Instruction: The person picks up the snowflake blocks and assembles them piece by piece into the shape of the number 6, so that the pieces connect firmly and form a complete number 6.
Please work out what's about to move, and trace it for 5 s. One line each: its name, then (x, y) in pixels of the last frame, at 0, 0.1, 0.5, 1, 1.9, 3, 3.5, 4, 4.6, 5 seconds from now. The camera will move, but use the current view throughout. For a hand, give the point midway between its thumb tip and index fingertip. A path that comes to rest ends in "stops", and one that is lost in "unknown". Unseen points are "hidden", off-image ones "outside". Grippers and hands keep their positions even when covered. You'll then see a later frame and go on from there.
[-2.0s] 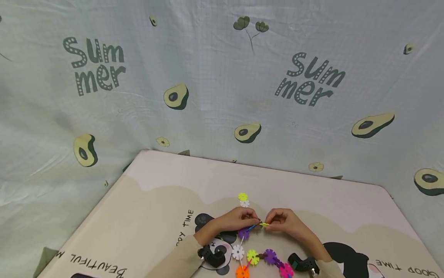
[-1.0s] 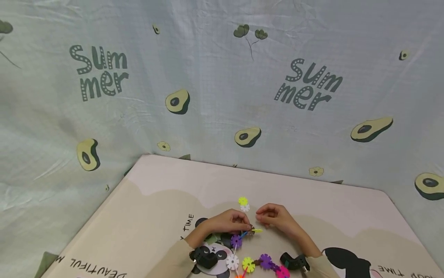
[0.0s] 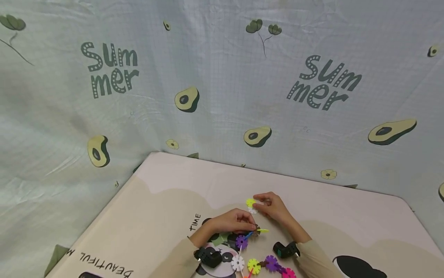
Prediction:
yellow snowflake block: (250, 202) (251, 202) (247, 207) (247, 207) (256, 208) (270, 223) (272, 227) (269, 226) (266, 226) (264, 226)
right hand: (251, 202) (251, 202) (252, 204) (247, 208) (256, 209) (268, 219) (269, 223) (267, 223) (264, 223) (262, 222)

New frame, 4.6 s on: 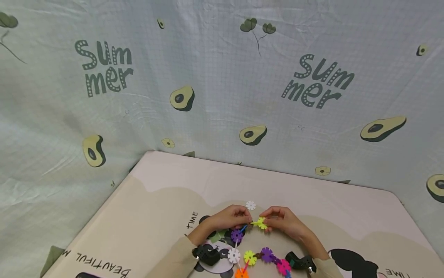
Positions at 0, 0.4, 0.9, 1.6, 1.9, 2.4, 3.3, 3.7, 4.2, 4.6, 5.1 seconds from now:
white snowflake block: (250, 205) (250, 205) (250, 205) (250, 205) (250, 205) (250, 206) (254, 210) (257, 211) (263, 218) (265, 222) (265, 223)
right hand: (259, 220) (258, 220) (254, 220) (253, 213) (250, 211) (247, 204) (252, 209) (255, 212) (260, 218) (263, 224) (264, 226)

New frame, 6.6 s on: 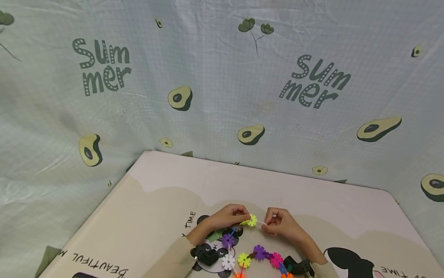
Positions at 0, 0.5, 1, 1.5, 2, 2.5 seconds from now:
multicolored snowflake block assembly: (249, 256) (249, 256) (249, 256) (253, 248) (260, 240) (265, 231)
yellow snowflake block: (252, 221) (252, 222) (253, 221) (258, 214) (266, 209) (276, 201)
white snowflake block: (262, 223) (261, 224) (262, 223) (267, 218) (274, 212) (283, 207)
left hand: (246, 219) (246, 221) (248, 219) (247, 214) (246, 207) (246, 208)
right hand: (261, 227) (261, 228) (260, 226) (266, 221) (273, 216) (280, 209)

